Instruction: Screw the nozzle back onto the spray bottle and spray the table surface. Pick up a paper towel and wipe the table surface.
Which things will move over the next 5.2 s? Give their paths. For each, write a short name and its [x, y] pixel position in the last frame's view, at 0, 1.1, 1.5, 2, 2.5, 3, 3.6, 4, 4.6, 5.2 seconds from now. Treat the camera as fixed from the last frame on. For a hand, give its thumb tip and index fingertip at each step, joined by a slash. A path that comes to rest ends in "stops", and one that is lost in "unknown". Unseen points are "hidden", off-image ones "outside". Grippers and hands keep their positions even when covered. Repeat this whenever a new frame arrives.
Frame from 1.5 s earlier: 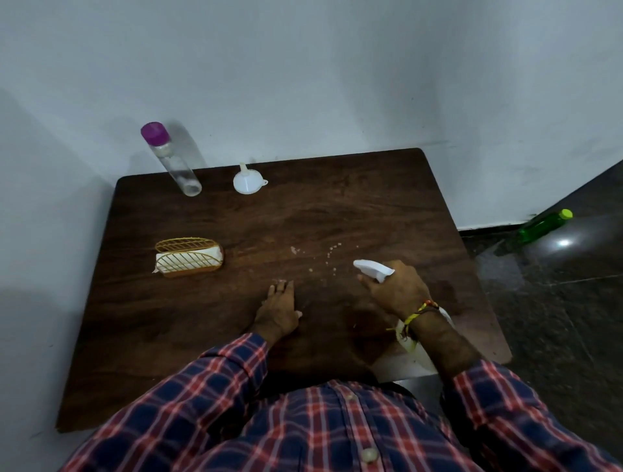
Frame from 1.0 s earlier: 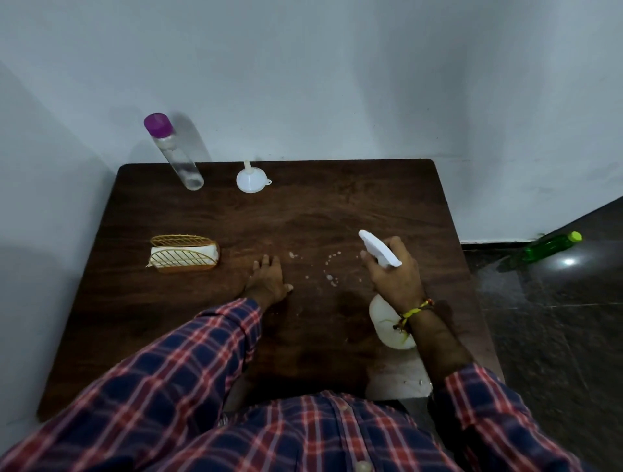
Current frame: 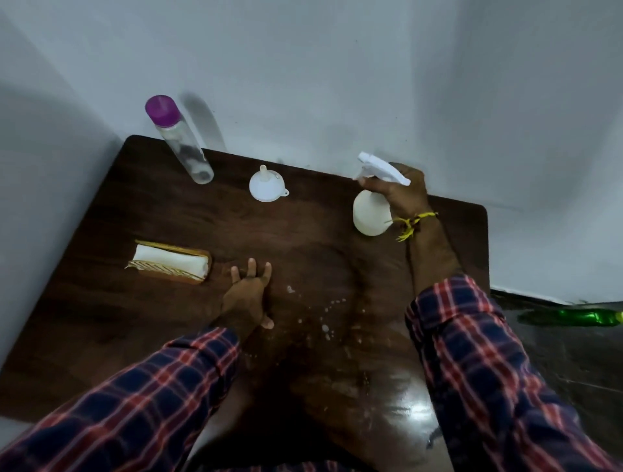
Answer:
white plastic spray bottle: [375, 201] [381, 191] stops
folded white paper towel: hidden hidden hidden hidden hidden hidden [164, 255] [132, 255] [170, 274] [267, 254]
left hand: [267, 330]/[268, 264] [264, 329]/[267, 264] [264, 328]/[267, 263] [227, 340]/[225, 305] [169, 372]/[128, 298] [170, 370]/[130, 299] [167, 373]/[129, 299] [167, 372]/[128, 299] [180, 362]/[134, 299] [211, 376]/[168, 305]
right hand: [360, 182]/[368, 176] [392, 181]/[386, 174] [398, 197]/[407, 173] [315, 286]/[325, 272] [206, 267]/[211, 266] [190, 258]/[203, 257] [183, 258]/[189, 257] [152, 245]/[153, 241] [188, 259]/[192, 248] [298, 254]/[302, 246]

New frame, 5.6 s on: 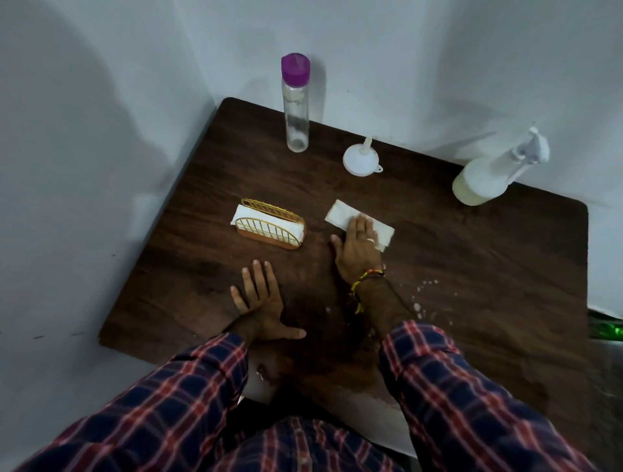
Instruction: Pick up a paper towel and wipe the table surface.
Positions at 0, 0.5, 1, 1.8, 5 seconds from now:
folded white paper towel: [360, 224] [353, 252] [327, 292] [312, 341] hidden
left hand: [309, 337]/[265, 266] [311, 337]/[265, 266] [302, 326]/[269, 267] [280, 333]/[279, 300] unknown
right hand: [336, 236]/[357, 219] [333, 270]/[350, 251] [311, 321]/[320, 298] [287, 377]/[303, 348] unknown

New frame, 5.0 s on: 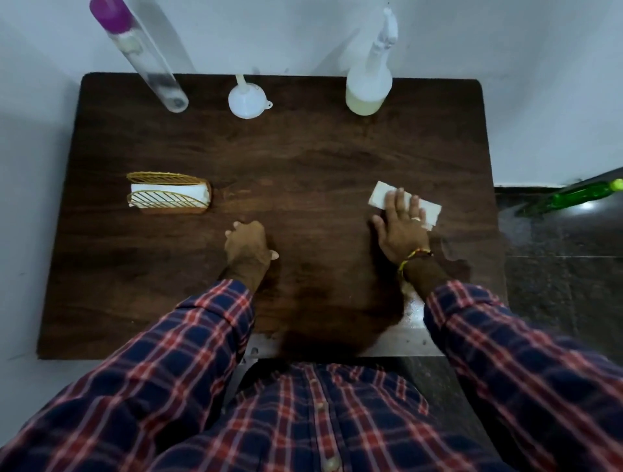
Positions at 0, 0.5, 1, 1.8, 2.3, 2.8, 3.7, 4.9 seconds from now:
folded white paper towel: hidden [391, 253] [326, 307] [342, 256] [270, 238] [272, 239] [390, 289] [520, 211]

